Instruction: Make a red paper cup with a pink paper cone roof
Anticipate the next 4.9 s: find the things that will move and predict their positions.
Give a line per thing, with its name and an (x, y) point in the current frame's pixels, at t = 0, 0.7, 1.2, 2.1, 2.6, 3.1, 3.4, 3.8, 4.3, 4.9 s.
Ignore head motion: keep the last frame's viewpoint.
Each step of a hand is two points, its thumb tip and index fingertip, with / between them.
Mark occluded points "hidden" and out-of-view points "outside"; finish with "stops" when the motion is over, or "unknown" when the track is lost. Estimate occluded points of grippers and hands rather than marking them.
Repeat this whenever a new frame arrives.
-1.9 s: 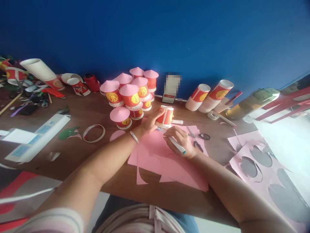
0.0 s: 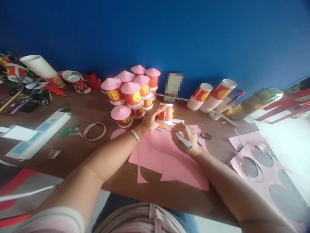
left hand: (165, 105)/(170, 108) (166, 107)/(172, 110) (167, 108)/(173, 111) (169, 109)/(173, 112) stops

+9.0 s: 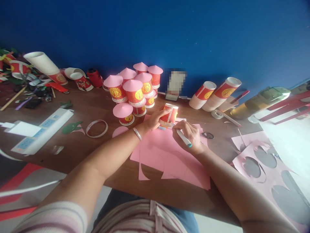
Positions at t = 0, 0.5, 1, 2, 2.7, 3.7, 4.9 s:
white marker with teal end: (184, 138) (182, 141) (182, 140) (183, 142) (182, 140) (181, 145) (182, 143)
right hand: (177, 126)/(175, 132) (176, 129)/(173, 135) (176, 129)/(174, 134) (177, 130)/(175, 136) (176, 129)/(173, 133) (174, 132)/(171, 137) (174, 131)/(172, 135)

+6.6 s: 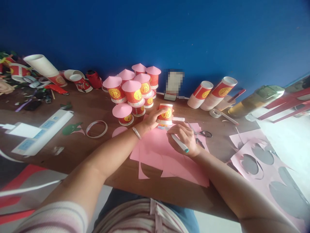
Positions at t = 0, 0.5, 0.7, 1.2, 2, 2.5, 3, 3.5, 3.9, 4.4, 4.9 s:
white marker with teal end: (180, 143) (180, 139) (180, 138) (179, 138) (180, 138) (180, 136) (180, 137) (180, 138) (179, 138) (180, 136) (181, 135)
right hand: (170, 133)/(168, 136) (173, 129)/(170, 132) (173, 128)/(170, 131) (173, 128)/(171, 132) (173, 128)/(170, 131) (173, 127)/(170, 129) (174, 127)/(171, 131) (173, 128)/(171, 132) (172, 128)/(170, 131) (173, 127)/(169, 128) (175, 125)/(172, 130)

